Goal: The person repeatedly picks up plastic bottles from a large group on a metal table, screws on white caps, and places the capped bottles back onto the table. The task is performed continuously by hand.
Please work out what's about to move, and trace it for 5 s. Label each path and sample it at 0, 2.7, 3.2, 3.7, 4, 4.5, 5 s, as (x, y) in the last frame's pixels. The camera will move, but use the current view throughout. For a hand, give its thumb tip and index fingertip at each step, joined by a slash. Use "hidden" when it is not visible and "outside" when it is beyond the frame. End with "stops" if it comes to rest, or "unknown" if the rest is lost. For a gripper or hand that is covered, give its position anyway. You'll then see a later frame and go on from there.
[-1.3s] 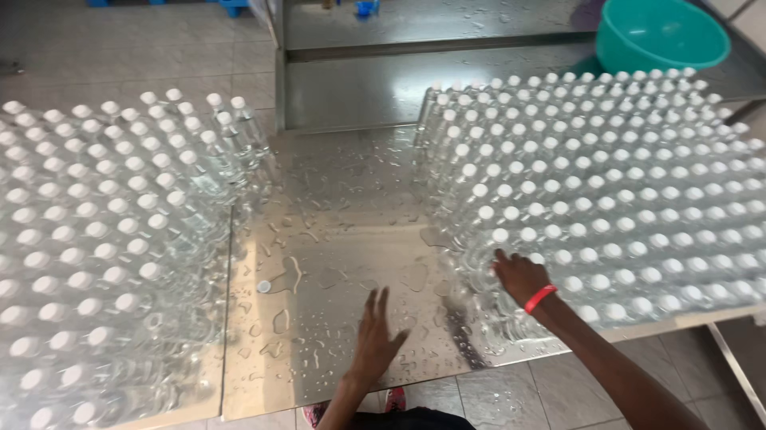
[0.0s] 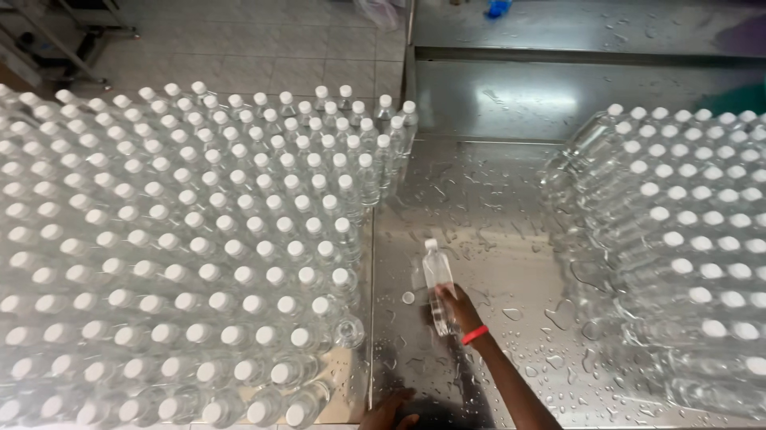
clear plastic bottle with white cap: (440, 287) hidden hidden (496, 366) (553, 381) (676, 376) hidden

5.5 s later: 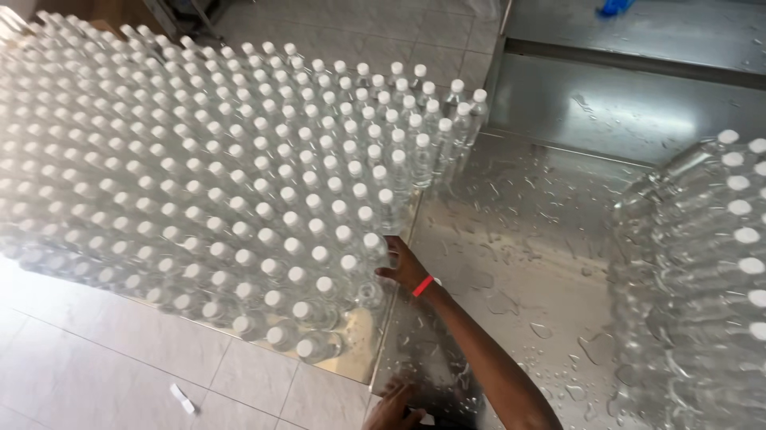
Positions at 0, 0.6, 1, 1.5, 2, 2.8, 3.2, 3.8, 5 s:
clear plastic bottle with white cap: (381, 258) (473, 322) (480, 334) (455, 341) (462, 353) (447, 397) (471, 398) (516, 405) hidden
left hand: (428, 416)/(424, 391) (424, 398)/(426, 377) (456, 366)/(451, 345) (463, 379)/(459, 341) (454, 385)/(457, 344) outside/(449, 407) outside/(472, 414) (535, 425)/(558, 416) (440, 402)/(432, 376)
right hand: (366, 273)/(375, 238) (468, 321)/(462, 322) (468, 347)/(491, 334) (487, 361)/(493, 321) (486, 340)/(516, 385) (461, 425)/(471, 392) outside/(503, 395) (576, 424)/outside (537, 396)/(539, 375)

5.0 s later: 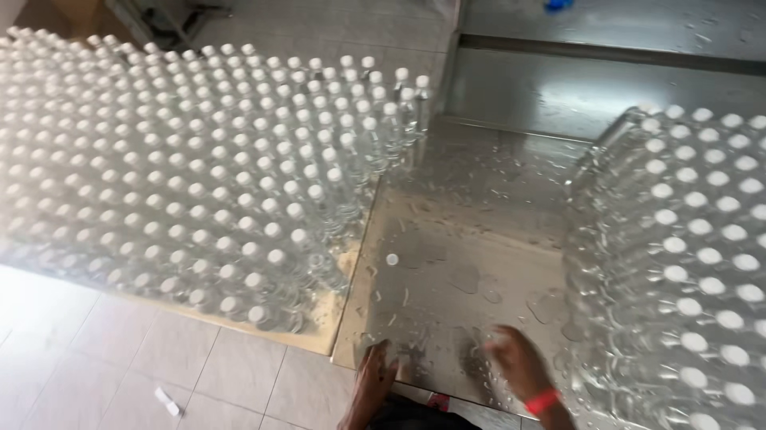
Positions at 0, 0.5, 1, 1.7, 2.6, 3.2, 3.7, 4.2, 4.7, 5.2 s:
clear plastic bottle without cap: (324, 270) (334, 274) (341, 233) stops
clear plastic bottle with white cap: (275, 318) (275, 318) (275, 318) (404, 314) (403, 286) (383, 290) (390, 321) (414, 342) (406, 347) (419, 356)
left hand: (399, 367)/(392, 344) (331, 374)/(320, 360) (307, 327)/(274, 333) (355, 344)/(342, 320) (430, 307)/(408, 276) (407, 319)/(402, 282) (397, 353)/(406, 325) (406, 370)/(436, 345) (394, 386)/(425, 361) (395, 389)/(444, 382)
right hand: (488, 354)/(492, 336) (322, 287)/(338, 261) (334, 267)/(364, 235) (406, 314)/(402, 314) (389, 330)/(398, 294) (430, 287)/(401, 274) (409, 351)/(413, 325) (436, 356)/(430, 329) (429, 350)/(426, 335) (437, 371)/(455, 365)

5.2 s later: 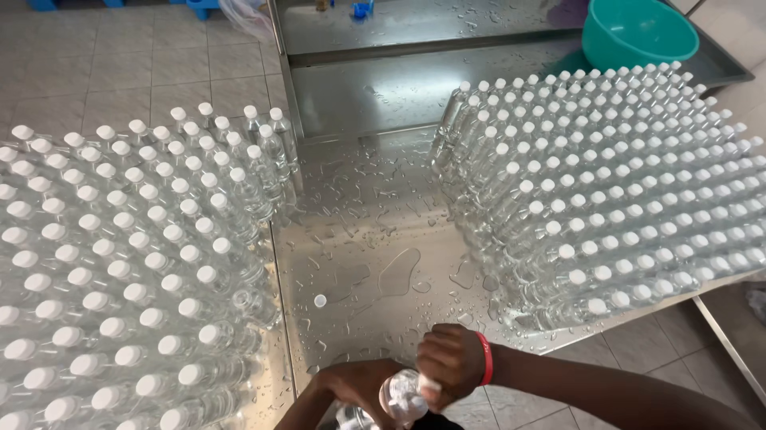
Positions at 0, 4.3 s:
clear plastic bottle with white cap: (406, 397) (357, 356)
left hand: outside/(430, 400) (348, 400)/(352, 367)
right hand: (424, 398)/(433, 380) (376, 368)/(375, 336)

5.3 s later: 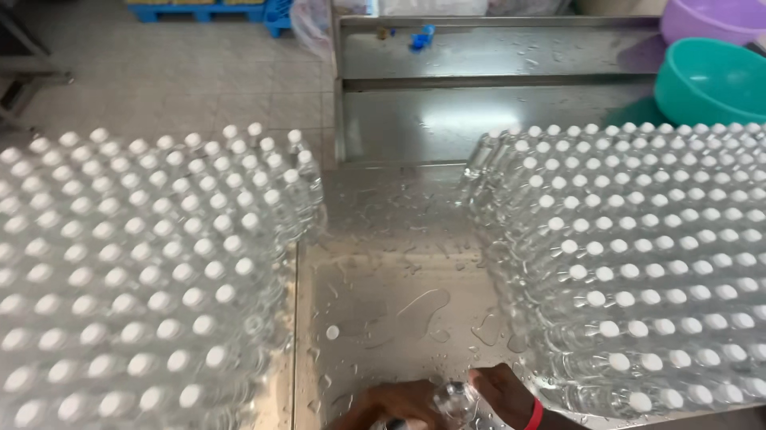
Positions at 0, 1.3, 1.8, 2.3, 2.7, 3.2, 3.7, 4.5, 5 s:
clear plastic bottle with white cap: (455, 403) (495, 164) hidden hidden hidden hidden hidden hidden hidden
clear plastic bottle with white cap: hidden hidden (287, 270) (341, 311) (386, 366) (391, 375) (397, 368) (442, 408) (373, 386)
right hand: (475, 383)/(483, 386) (494, 151)/(499, 140) (281, 305)/(278, 255) (337, 326)/(337, 293) (375, 370)/(383, 361) (379, 381)/(383, 376) (392, 407)/(396, 360) (456, 404)/(494, 396) (451, 371)/(449, 336)

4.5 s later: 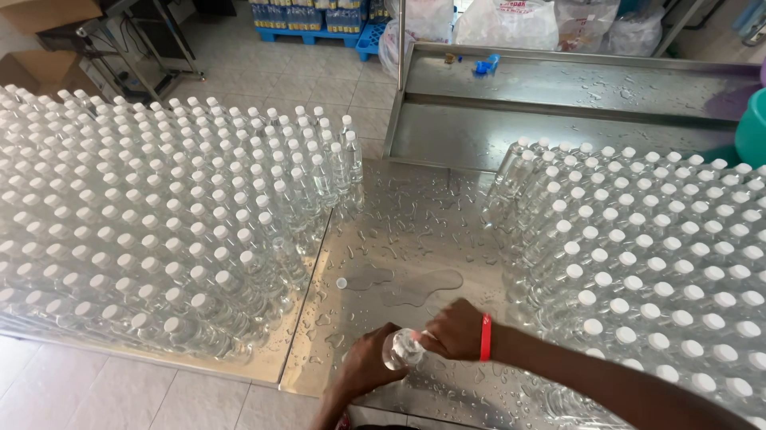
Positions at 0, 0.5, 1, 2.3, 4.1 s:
clear plastic bottle with white cap: (403, 348) (357, 332) (349, 310) (352, 342) hidden
left hand: (412, 377)/(404, 344) (379, 348)/(370, 318) (365, 327)/(358, 297) (340, 372)/(354, 351) (332, 359)/(323, 342)
right hand: (414, 343)/(450, 349) (422, 325)/(431, 303) (401, 337)/(406, 310) (359, 341)/(378, 337) (364, 248)/(364, 239)

